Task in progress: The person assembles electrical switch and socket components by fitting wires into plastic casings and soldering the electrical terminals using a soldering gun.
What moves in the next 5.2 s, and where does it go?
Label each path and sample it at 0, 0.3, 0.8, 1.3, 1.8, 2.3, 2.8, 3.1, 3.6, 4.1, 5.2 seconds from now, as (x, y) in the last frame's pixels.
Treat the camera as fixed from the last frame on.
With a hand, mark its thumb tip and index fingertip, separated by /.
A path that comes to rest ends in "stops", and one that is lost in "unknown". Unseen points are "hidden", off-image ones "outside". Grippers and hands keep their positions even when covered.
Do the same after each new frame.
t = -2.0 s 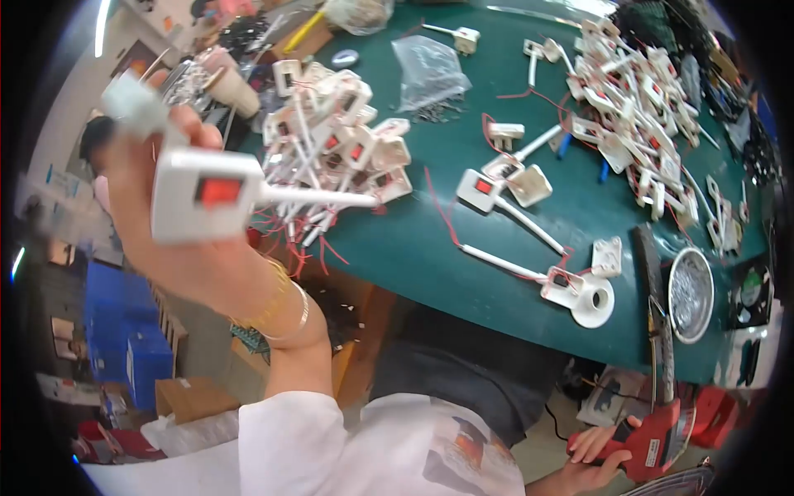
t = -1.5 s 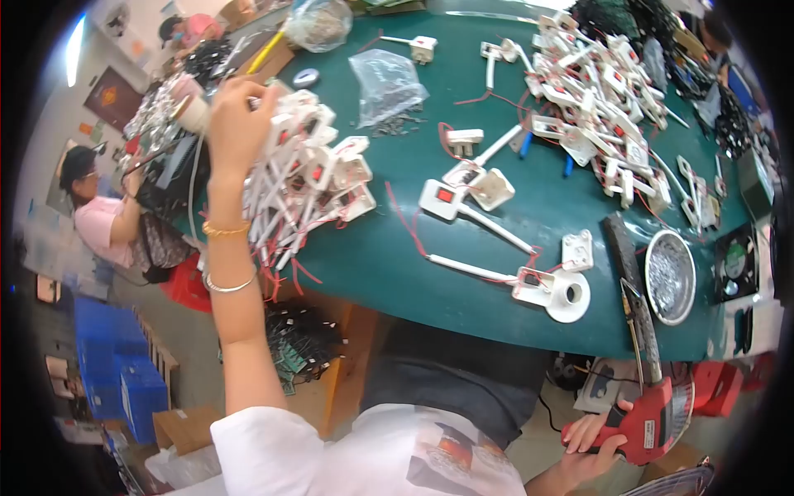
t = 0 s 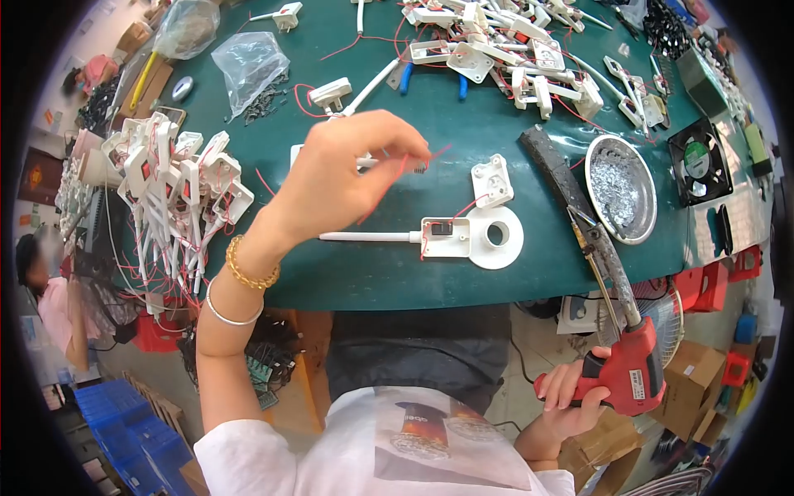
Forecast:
red soldering gun: (630, 360) (630, 357) (629, 351) (628, 315) (565, 302) (578, 302) (563, 313) (572, 312) (579, 306) (569, 286) (576, 288)
white switch assembly with tube: (444, 237) (444, 237) (445, 236) (443, 240) (459, 349) (461, 352) (464, 366) (456, 361) (464, 332) (466, 322) (465, 315)
left hand: (407, 168)/(421, 159) (380, 213)/(397, 206) (407, 265)/(427, 242) (416, 218)/(419, 199) (449, 324)/(468, 307) (449, 322)/(449, 310) (446, 338)/(461, 327) (446, 335)/(459, 326) (454, 302)/(452, 293) (460, 295)/(460, 288) (459, 281)/(464, 271)

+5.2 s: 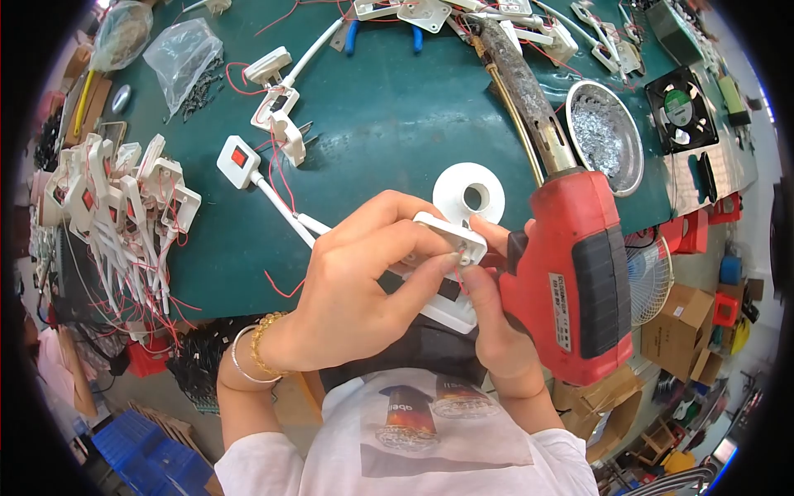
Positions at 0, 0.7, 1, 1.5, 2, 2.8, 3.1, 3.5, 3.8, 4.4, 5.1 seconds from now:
red soldering gun: (576, 254) (574, 296) (557, 271) (606, 276) (621, 353) (601, 340) (601, 341) (605, 348) (603, 346) (621, 352) (624, 331)
white switch assembly with tube: (452, 295) (456, 293) (457, 294) (444, 291) (433, 264) (441, 259) (444, 257) (446, 260) (446, 263) (441, 266) (417, 278)
left hand: (440, 261)/(445, 249) (442, 263)/(446, 255) (445, 263)/(446, 255) (427, 253)/(425, 247) (408, 225)/(399, 222) (412, 225)/(404, 222) (412, 225)/(404, 222) (414, 225)/(405, 222) (414, 225)/(409, 222) (410, 225)/(403, 222) (394, 230)/(387, 223)
right hand: (467, 279)/(507, 210) (487, 266)/(490, 247) (474, 266)/(484, 249) (503, 276)/(553, 223) (610, 433)/(579, 331) (588, 403)/(552, 335) (584, 409)/(551, 335) (588, 413)/(556, 330) (583, 415)/(553, 343) (597, 419)/(565, 337) (612, 388)/(575, 311)

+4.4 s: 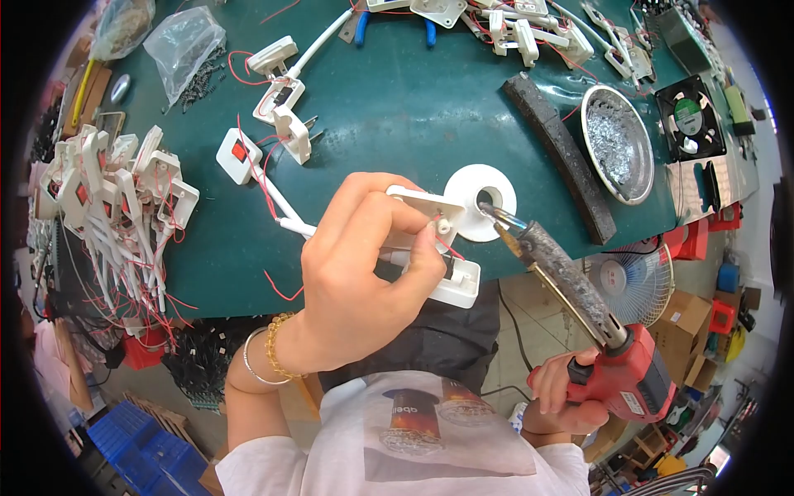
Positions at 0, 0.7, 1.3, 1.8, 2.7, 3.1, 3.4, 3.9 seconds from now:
red soldering gun: (628, 363) (631, 342) (639, 335) (637, 322) (633, 308) (635, 309) (639, 305) (637, 301)
white switch assembly with tube: (454, 274) (429, 281) (465, 281) (73, 307) (197, 144) (207, 134) hidden hidden
white switch assembly with tube: (279, 95) (279, 95) (279, 95) (279, 95) (279, 95) (279, 95) (281, 97) (310, 100)
left hand: (422, 229)/(416, 226) (407, 236)/(400, 228) (430, 258)/(421, 258) unknown
right hand: (602, 429)/(573, 347) (617, 399)/(583, 320) (622, 382)/(598, 316) (626, 356)/(604, 301) (629, 337)/(606, 290) (626, 339)/(603, 292) (629, 332)/(608, 286) (626, 331)/(605, 286)

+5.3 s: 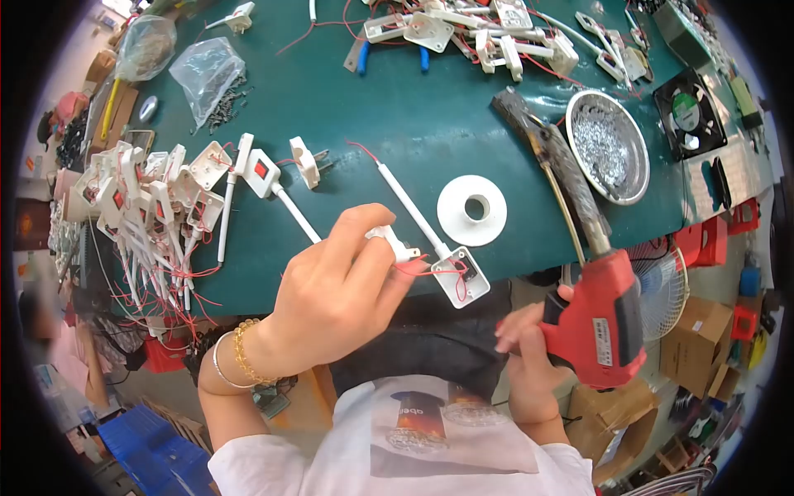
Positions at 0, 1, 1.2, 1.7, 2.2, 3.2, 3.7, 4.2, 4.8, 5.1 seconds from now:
red soldering gun: (603, 310) (561, 285) (562, 283) (589, 292) (607, 378) (597, 377) (602, 384) (598, 386) (605, 376) (613, 363)
white switch assembly with tube: (454, 272) (458, 238) (457, 239) (464, 243) (474, 245) stops
left hand: (405, 263)/(380, 259) (410, 273)/(412, 260) (416, 270)/(419, 252) (448, 234)/(445, 231) (448, 236)/(444, 234) (446, 242)/(444, 232) stops
right hand: (521, 324)/(557, 276) (481, 287)/(484, 270) (480, 286)/(483, 269) (510, 304)/(542, 256) (572, 420)/(554, 418) (570, 440)/(557, 371) (572, 451)/(559, 387) (562, 437)/(558, 379) (567, 439)/(562, 358) (581, 425)/(568, 350)

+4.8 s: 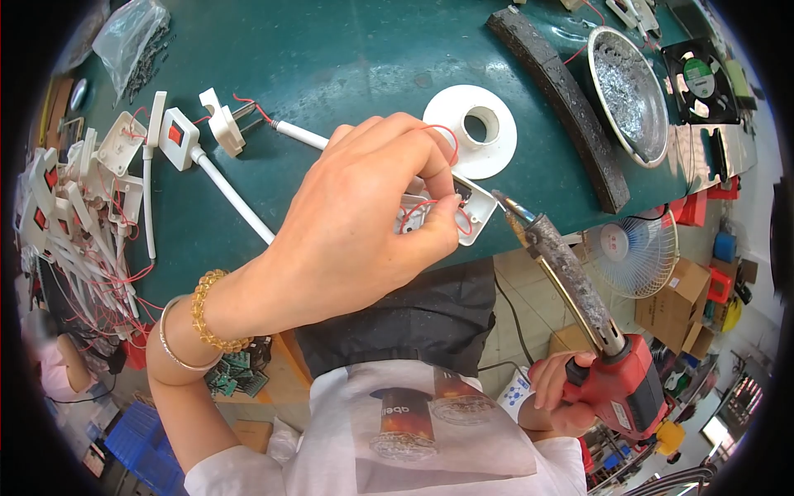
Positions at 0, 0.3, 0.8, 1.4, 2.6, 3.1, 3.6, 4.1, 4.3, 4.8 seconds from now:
red soldering gun: (623, 374) (632, 360) (644, 341) (663, 348) (666, 335) (661, 322) (610, 292) (623, 298) (627, 296) (605, 285)
white switch assembly with tube: (179, 140) (179, 140) (179, 140) (179, 140) (235, 176) (361, 102) (407, 123) (470, 193) (479, 203) (488, 208)
white switch assembly with tube: (468, 211) (462, 209) (456, 207) (447, 193) (157, 175) stops
left hand: (430, 210)/(428, 198) (427, 209)/(426, 200) (429, 208)/(430, 196) (327, 160)/(328, 150) (227, 158)/(201, 109) (299, 206)/(292, 142) (303, 255)/(325, 213) (348, 307)/(383, 276) (354, 315)/(389, 284) (363, 328)/(397, 294)
right hand: (579, 441)/(575, 352) (595, 429)/(582, 341) (622, 397)/(599, 320) (646, 382)/(636, 318) (647, 365)/(636, 301) (638, 369)/(624, 297) (504, 296)/(556, 237) (499, 289)/(546, 251) (486, 289)/(534, 268) (455, 294)/(511, 273)

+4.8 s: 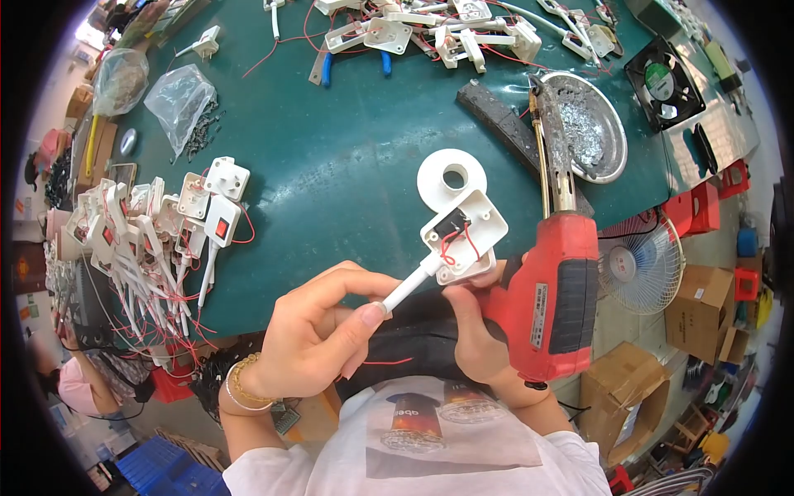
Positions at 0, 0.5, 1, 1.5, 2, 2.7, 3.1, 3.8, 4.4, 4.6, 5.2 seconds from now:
red soldering gun: (555, 278) (567, 263) (576, 235) (585, 253) (562, 276) (555, 252) (555, 258) (541, 244) (562, 250) (571, 252) (581, 239)
white switch assembly with tube: (462, 237) (451, 238) (437, 236) (465, 264) (463, 263) (455, 273) (404, 221) (447, 246) (455, 269) (446, 270) (456, 272)
left hand: (372, 309)/(394, 291) (362, 305)/(384, 292) (349, 289)/(370, 270) (365, 271)/(384, 255) (417, 281)/(428, 262) (426, 296)/(429, 292) (380, 230)/(373, 226) (420, 294)/(426, 279) (442, 293)/(455, 282) (436, 296)/(455, 283) (453, 322)/(459, 303)
right hand: (439, 296)/(476, 277) (468, 267)/(489, 257) (497, 249)/(515, 220) (474, 292)/(496, 212) (452, 295)/(485, 229) (448, 303)/(476, 229) (469, 280)/(498, 235) (459, 274)/(475, 241) (474, 275)/(484, 235) (479, 275)/(508, 227) (482, 270)/(524, 217)

